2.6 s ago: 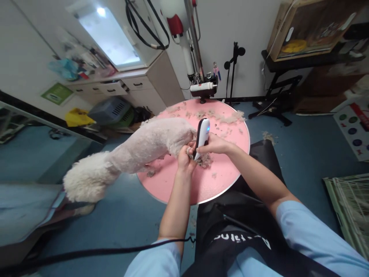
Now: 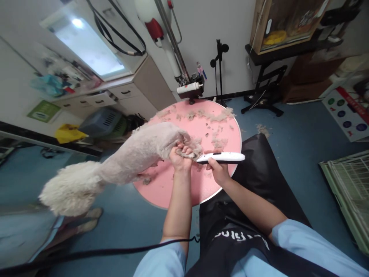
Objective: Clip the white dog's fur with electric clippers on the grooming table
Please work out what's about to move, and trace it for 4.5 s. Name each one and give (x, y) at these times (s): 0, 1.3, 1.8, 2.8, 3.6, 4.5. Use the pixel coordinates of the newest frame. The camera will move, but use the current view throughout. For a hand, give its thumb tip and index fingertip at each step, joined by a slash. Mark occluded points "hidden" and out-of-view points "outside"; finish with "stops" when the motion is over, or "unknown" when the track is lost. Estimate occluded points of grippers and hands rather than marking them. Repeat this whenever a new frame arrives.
white and black electric clippers: (221, 158) (210, 155) (222, 151) (214, 150) (220, 152) (227, 134)
white dog: (125, 162) (123, 161) (121, 163) (121, 163) (125, 163) (127, 154)
left hand: (180, 146)/(177, 144) (179, 145)/(177, 142) (182, 146)/(179, 145) (183, 149)/(181, 146) (187, 148)/(185, 147) (187, 137)/(185, 133)
right hand: (206, 158)/(212, 153) (207, 153)/(205, 152) (215, 153)/(215, 149) (210, 163)/(205, 152) (212, 159)/(214, 149) (225, 129)/(224, 136)

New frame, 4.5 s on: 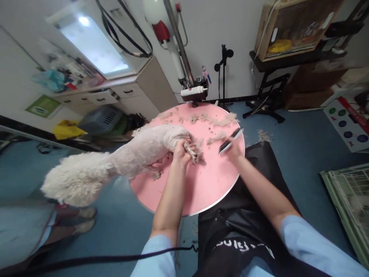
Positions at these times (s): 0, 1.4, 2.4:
white and black electric clippers: (231, 141) (230, 172) (227, 168)
white dog: (127, 158) (135, 161) (136, 161)
left hand: (190, 141)/(188, 138) (215, 144)/(212, 145) (216, 143)/(213, 145)
right hand: (228, 135)/(227, 142) (217, 169)/(224, 162) (219, 165)/(218, 157)

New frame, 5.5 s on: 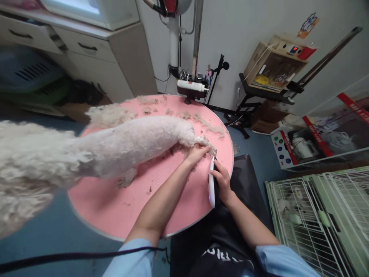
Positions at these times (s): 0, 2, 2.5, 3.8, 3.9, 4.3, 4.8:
white and black electric clippers: (212, 182) (227, 160) (218, 182) (221, 180) (222, 182) (223, 178) (216, 185)
right hand: (214, 176)/(209, 172) (215, 167)/(218, 156) (208, 174)/(218, 170) (211, 181)/(220, 168) (212, 183)/(219, 168) (214, 180)/(221, 165) (208, 177)/(212, 174)

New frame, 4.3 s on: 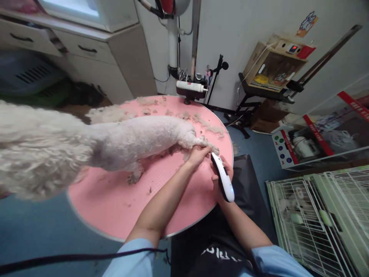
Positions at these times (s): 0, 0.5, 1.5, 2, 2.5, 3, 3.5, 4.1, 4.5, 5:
white and black electric clippers: (223, 177) (215, 184) (223, 172) (232, 167) (239, 168) (236, 168) (236, 166) (227, 181) (237, 177) (236, 180)
white dog: (101, 147) (102, 147) (101, 148) (101, 147) (105, 147) (106, 141) (109, 146) stops
left hand: (214, 147)/(210, 149) (213, 146)/(210, 150) (212, 147)/(210, 148) (210, 149)/(209, 149) (212, 157)/(211, 152) (214, 159)/(212, 152) (217, 156)/(214, 156) (219, 156)/(215, 158) (217, 156)/(213, 150) (216, 155)/(213, 151)
right hand: (213, 179)/(221, 164) (207, 177)/(212, 173) (211, 168)/(218, 161) (218, 165)/(225, 156) (230, 166)/(233, 161) (230, 165)/(229, 163) (231, 163)/(228, 161) (214, 176)/(226, 171) (225, 173)/(232, 165) (223, 178)/(227, 170)

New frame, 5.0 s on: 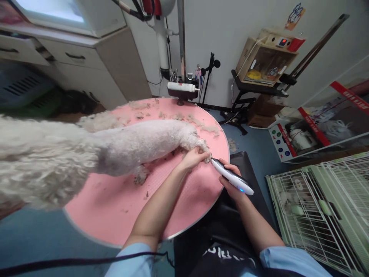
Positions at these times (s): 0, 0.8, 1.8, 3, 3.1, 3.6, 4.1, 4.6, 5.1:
white and black electric clippers: (232, 178) (224, 188) (232, 158) (220, 191) (216, 191) (225, 194) (222, 187) (218, 186) (222, 183)
right hand: (219, 176)/(223, 168) (218, 181)/(219, 176) (224, 168)/(222, 155) (211, 184)/(212, 180) (213, 184)/(210, 181) (214, 188)/(218, 183) (217, 181)/(217, 177) (218, 180)/(216, 177) (214, 178)/(217, 175)

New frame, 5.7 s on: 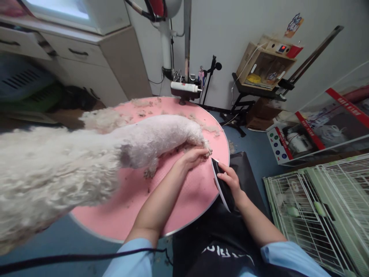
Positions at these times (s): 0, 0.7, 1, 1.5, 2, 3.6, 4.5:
white and black electric clippers: (223, 185) (229, 175) (231, 170) (235, 170) (227, 177) (211, 160) (230, 167)
white dog: (108, 154) (108, 152) (110, 152) (111, 151) (111, 150) (102, 153) (112, 145)
left hand: (211, 152)/(208, 152) (210, 154)/(206, 154) (211, 154)/(207, 154) (214, 155)/(213, 153) (214, 154)/(213, 153) (199, 144)/(200, 140) unknown
right hand: (218, 178)/(217, 174) (216, 175)/(218, 166) (220, 174)/(224, 165) (225, 166)/(230, 163) (214, 176)/(225, 165) (212, 153)/(208, 156) (233, 162)/(225, 165)

